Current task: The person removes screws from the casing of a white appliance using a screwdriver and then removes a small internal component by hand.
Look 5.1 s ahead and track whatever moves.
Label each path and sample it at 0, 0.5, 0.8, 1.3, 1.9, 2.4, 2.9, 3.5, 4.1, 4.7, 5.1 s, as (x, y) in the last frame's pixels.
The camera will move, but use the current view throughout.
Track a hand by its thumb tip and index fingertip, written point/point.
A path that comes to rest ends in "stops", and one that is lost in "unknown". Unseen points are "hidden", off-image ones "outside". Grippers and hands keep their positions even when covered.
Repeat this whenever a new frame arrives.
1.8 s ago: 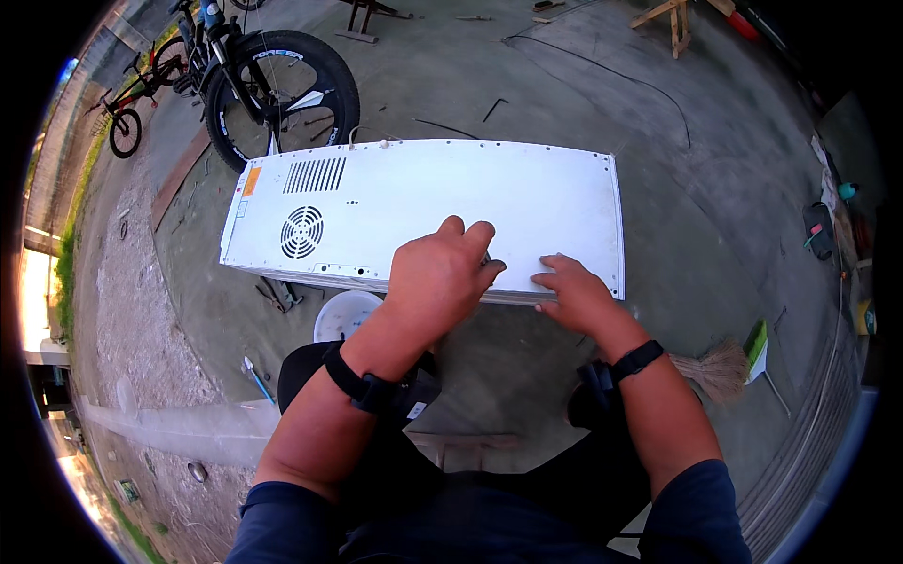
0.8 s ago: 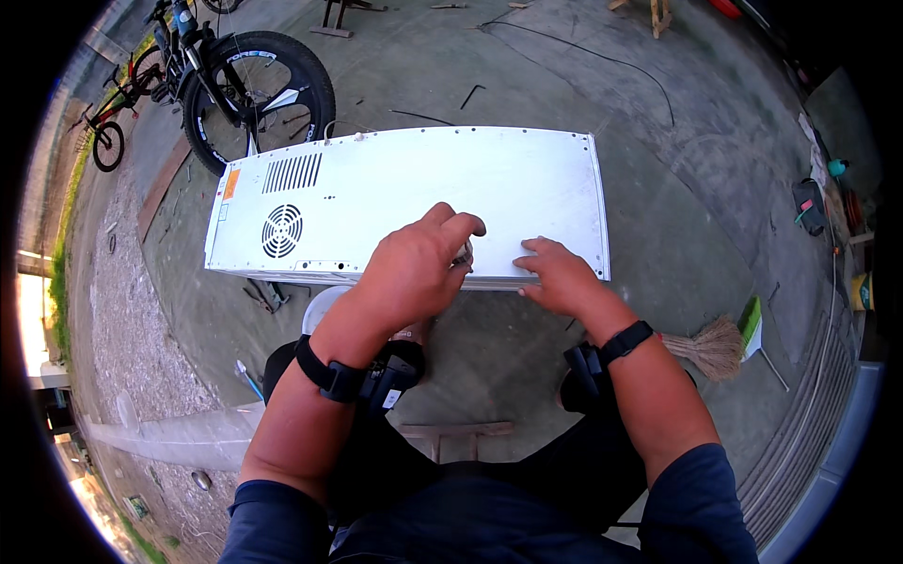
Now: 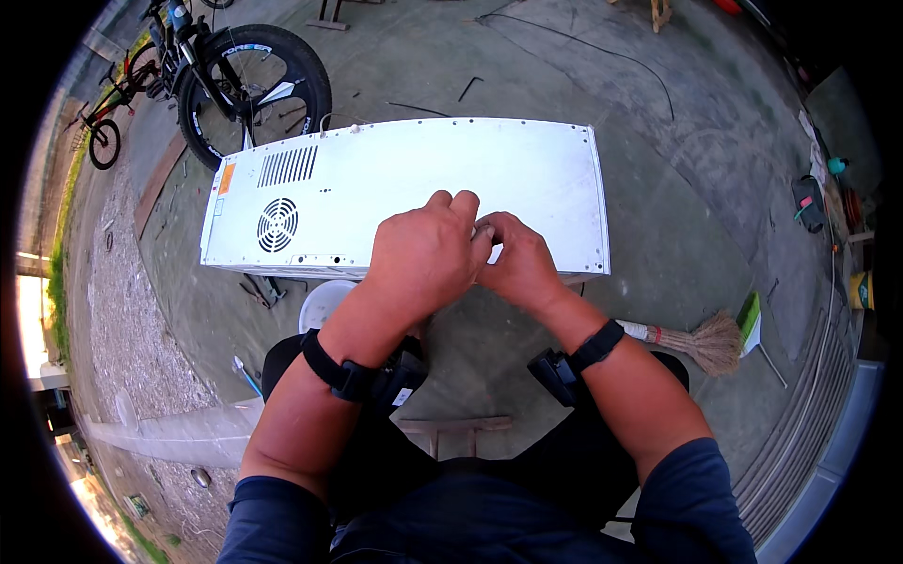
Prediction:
red and white screwdriver: (478, 233) (469, 242) (465, 244) (463, 238) (457, 240) (457, 245) (460, 244) (457, 239) (479, 241) (559, 209) (621, 185)
small metal screw: hidden hidden hidden hidden hidden hidden hidden hidden hidden (483, 254) (396, 236)
left hand: (478, 237)/(461, 215) (457, 257)/(471, 225) (469, 262)/(468, 228) (443, 256)/(459, 223) (445, 257)/(458, 226) (451, 264)/(468, 233) (466, 265)/(477, 227) (453, 258)/(455, 225) (469, 265)/(467, 202) (483, 262)/(478, 250) (394, 244)/(392, 241)
right hand: (464, 257)/(476, 235) (462, 262)/(466, 230) (457, 263)/(462, 230) (459, 265)/(461, 236) (462, 264)/(461, 238) (460, 264)/(457, 239) (459, 264)/(459, 240) (457, 265)/(456, 239) (466, 267)/(461, 244) (545, 220)/(532, 204) (605, 193)/(600, 185)

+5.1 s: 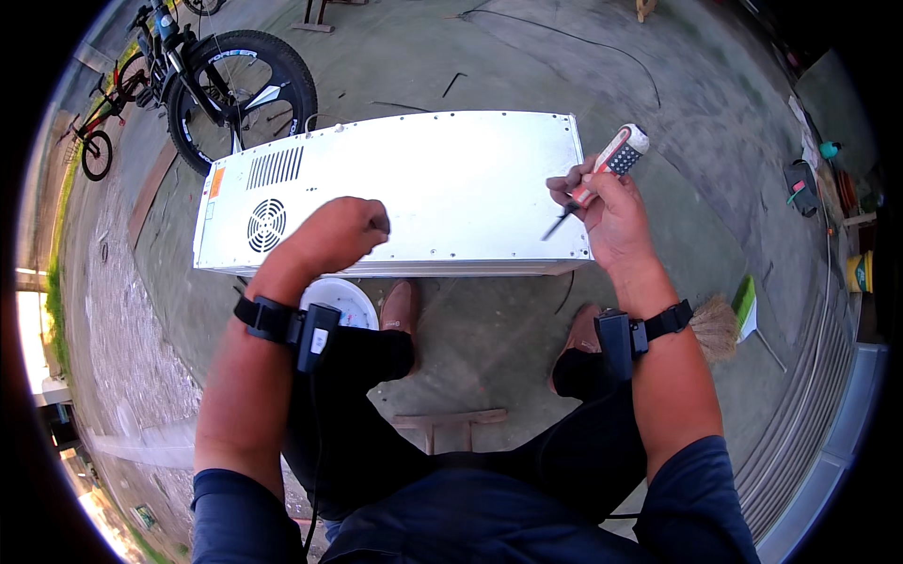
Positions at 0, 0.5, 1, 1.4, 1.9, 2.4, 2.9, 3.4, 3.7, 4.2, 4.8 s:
red and white screwdriver: (602, 169) (541, 246) (549, 251) (556, 241) (559, 214) (561, 204) (559, 197) (547, 188) (545, 218) (535, 232) (532, 201)
white vented metal appliance panel: (388, 188) (388, 188) (388, 188) (373, 199) (380, 185) (378, 181) (379, 178) (377, 179) (379, 185) (386, 186) (388, 180)
left hand: (380, 238)/(378, 234) (309, 330)/(312, 330) (326, 308)/(322, 300) (302, 260)/(314, 263) (275, 246)/(286, 244) (270, 242)/(283, 241) (270, 243)/(283, 245) (319, 273)/(325, 275) (374, 280)/(372, 278) (393, 296)/(396, 287) (405, 273)/(427, 239)
right hand: (587, 178)/(582, 170) (545, 267)/(557, 244) (556, 259)/(559, 242) (562, 244)/(561, 227) (573, 213)/(568, 201) (567, 206)/(571, 194) (579, 198)/(567, 185) (557, 194)/(557, 180) (558, 217)/(559, 210) (553, 228)/(553, 222) (548, 200)/(554, 193)

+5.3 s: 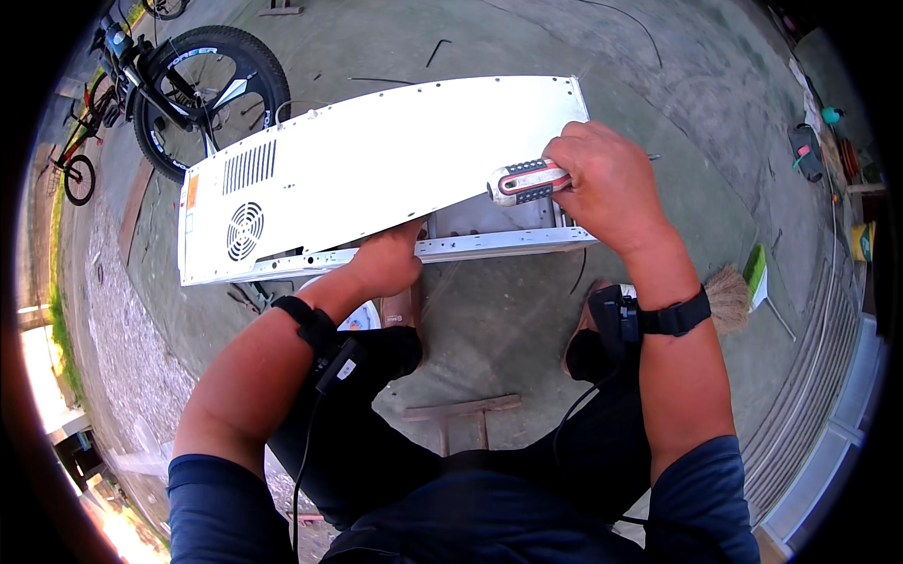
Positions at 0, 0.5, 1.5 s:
left hand: (407, 255)/(422, 218) (405, 242)/(414, 235) (425, 228)/(421, 220)

